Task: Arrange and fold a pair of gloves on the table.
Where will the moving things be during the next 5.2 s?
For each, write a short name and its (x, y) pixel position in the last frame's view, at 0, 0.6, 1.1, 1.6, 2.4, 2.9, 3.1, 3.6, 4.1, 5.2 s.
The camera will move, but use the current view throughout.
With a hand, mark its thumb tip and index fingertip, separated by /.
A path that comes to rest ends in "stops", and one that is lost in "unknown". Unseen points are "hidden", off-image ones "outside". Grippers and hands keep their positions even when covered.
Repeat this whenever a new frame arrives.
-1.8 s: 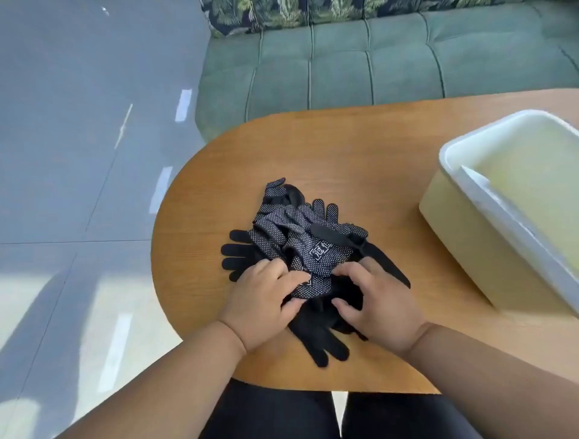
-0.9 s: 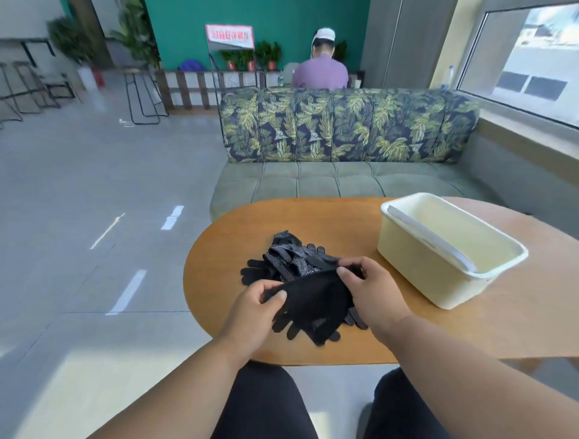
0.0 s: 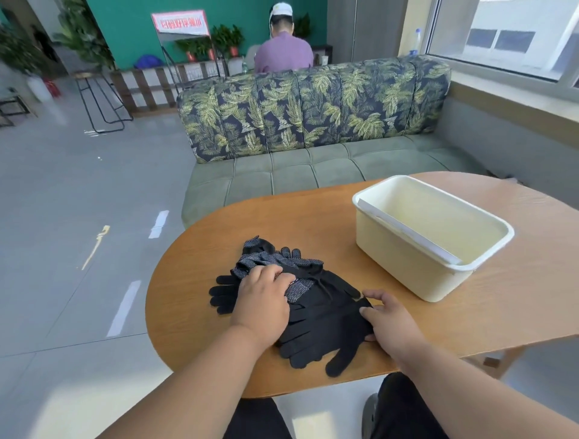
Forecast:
black dotted-palm glove: (326, 329) (325, 330) (323, 330) (324, 330) (315, 335) (313, 296) (314, 294) (311, 295) (299, 292) (280, 348)
black dotted-palm glove: hidden hidden hidden hidden (263, 331) (279, 294) (273, 294) (253, 313) (283, 335) hidden
black dotted-palm glove: (258, 266) (250, 296) (247, 286) (243, 291) stops
left hand: (283, 296)/(292, 276) (225, 291)/(232, 287) (282, 303)/(282, 287) (288, 296)/(293, 289) (241, 318)/(248, 320) (265, 279)/(271, 277) (253, 274)/(256, 288) (256, 298)/(256, 305) (293, 352)/(301, 343) (240, 353)/(236, 338)
right hand: (364, 309)/(361, 297) (362, 308)/(359, 296) (361, 307)/(359, 295) (364, 308)/(353, 297) (358, 335)/(332, 311) (324, 293)/(323, 271) (331, 280)/(324, 270) (324, 268)/(337, 279) (301, 260)/(310, 278) (323, 348)/(335, 347)

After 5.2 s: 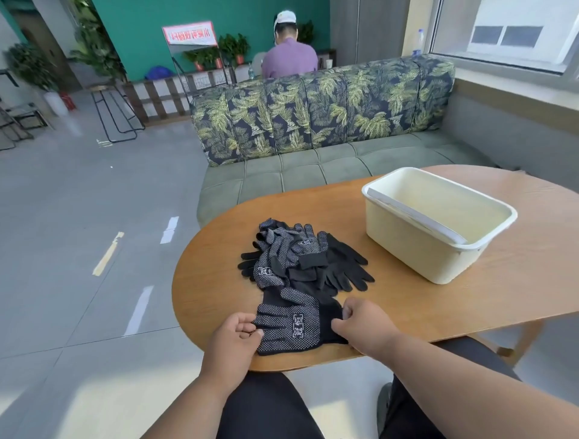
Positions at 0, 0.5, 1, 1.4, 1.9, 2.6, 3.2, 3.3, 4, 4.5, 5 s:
left hand: (262, 331)/(258, 318) (254, 328)/(256, 330) (256, 325)/(255, 333) (276, 355)/(276, 348) (269, 345)/(270, 352) (257, 318)/(256, 318) (254, 318)/(253, 312) (257, 314)/(254, 307) (269, 304)/(263, 308) (270, 301)/(264, 300) (291, 305)/(308, 291)
right hand: (339, 325)/(350, 324) (336, 320)/(341, 313) (342, 326)/(347, 321) (340, 320)/(344, 316) (341, 318)/(342, 318) (342, 311)/(340, 320) (341, 315)/(340, 319) (341, 314)/(340, 319) (329, 309)/(332, 310) (331, 309)/(319, 298) (328, 313)/(321, 309)

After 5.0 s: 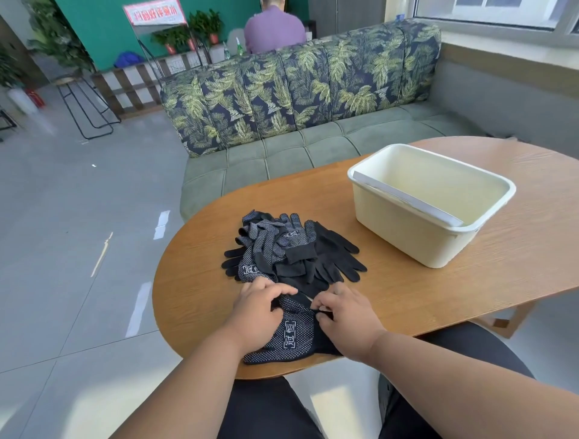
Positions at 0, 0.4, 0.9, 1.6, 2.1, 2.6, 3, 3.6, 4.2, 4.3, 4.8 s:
black dotted-palm glove: (291, 332) (291, 332) (291, 332) (290, 332) (290, 334) (302, 339) (303, 339) (297, 330) (287, 336) stops
left hand: (279, 304)/(296, 288) (282, 293)/(279, 285) (284, 297)/(287, 292) (280, 296)/(278, 284) (287, 305)/(284, 290) (304, 327)/(304, 314) (300, 324)/(306, 316) (306, 328)/(302, 302) (246, 314)/(255, 305) (246, 313)/(252, 302) (246, 306)/(250, 311)
right hand: (318, 310)/(311, 305) (318, 310)/(312, 298) (319, 310)/(304, 301) (317, 310)/(301, 302) (316, 314)/(306, 302) (316, 315)/(308, 303) (318, 315)/(312, 303) (307, 322)/(312, 303) stops

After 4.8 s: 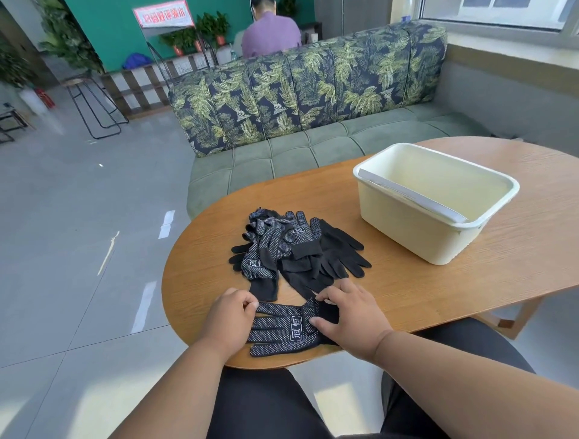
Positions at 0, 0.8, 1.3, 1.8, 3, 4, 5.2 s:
black dotted-palm glove: (294, 328) (293, 328) (294, 328) (292, 329) (293, 328) (290, 325) (306, 323)
left hand: (253, 300)/(257, 305) (245, 318)/(246, 314) (245, 315)/(248, 316) (271, 343)/(260, 340) (259, 342)/(256, 333) (278, 324)/(277, 326) (316, 346)/(307, 319)
right hand: (312, 317)/(316, 297) (312, 317)/(317, 298) (312, 316)/(317, 297) (311, 318)/(317, 298) (313, 320)/(315, 301) (304, 359)/(293, 346) (328, 321)/(343, 310)

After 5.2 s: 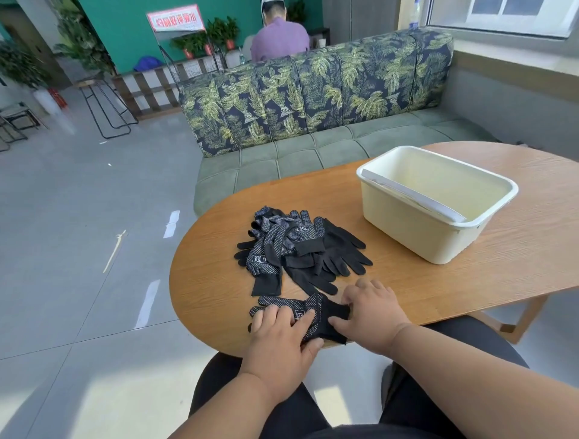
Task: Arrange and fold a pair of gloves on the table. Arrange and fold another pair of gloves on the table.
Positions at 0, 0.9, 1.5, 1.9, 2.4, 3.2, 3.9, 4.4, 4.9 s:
black dotted-palm glove: (308, 316) (300, 312) (295, 317) (298, 319) (295, 320) (342, 288) (380, 281) (388, 280) (388, 280)
black dotted-palm glove: (263, 261) (263, 261) (263, 261) (263, 261) (263, 261) (263, 261) (267, 260) (274, 279) (261, 288)
left hand: (317, 338)/(309, 313) (291, 315)/(293, 334) (290, 318)/(272, 291) (286, 318)/(289, 322) (299, 338)/(296, 313) (305, 290)/(308, 294) (279, 289)/(284, 287) (287, 313)/(291, 310) (244, 308)/(248, 297)
right hand: (329, 314)/(344, 305) (321, 314)/(314, 297) (319, 324)/(310, 313) (320, 330)/(310, 314) (313, 318)/(312, 314) (348, 281)/(348, 281) (384, 268)/(392, 252) (345, 289)/(342, 275) (325, 319)/(318, 294)

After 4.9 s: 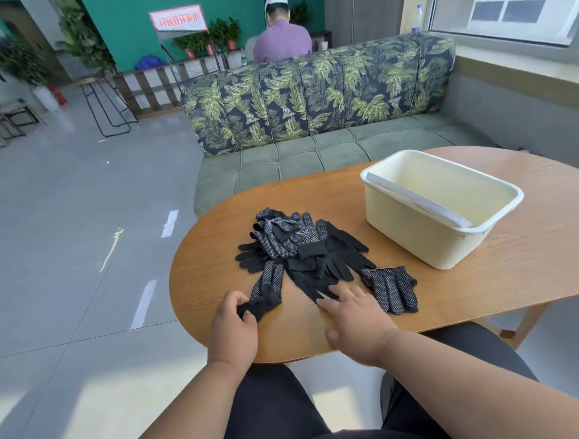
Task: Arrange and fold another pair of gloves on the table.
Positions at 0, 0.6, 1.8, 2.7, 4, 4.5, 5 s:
black dotted-palm glove: (264, 291) (269, 281) (254, 285) (254, 285) (252, 288) (252, 286) (222, 286)
black knit glove: (309, 274) (309, 274) (311, 263) (298, 294) (303, 322) stops
left hand: (246, 311)/(250, 300) (260, 303)/(264, 286) (293, 262)/(296, 247) (264, 298)/(266, 286) (232, 294)/(237, 301) (238, 292)/(243, 287) (198, 259)/(207, 278)
right hand: (328, 323)/(321, 298) (325, 320)/(316, 295) (328, 291)/(325, 281) (306, 274)/(310, 287) (337, 309)/(339, 307) (339, 309)/(340, 310) (337, 309)/(337, 304)

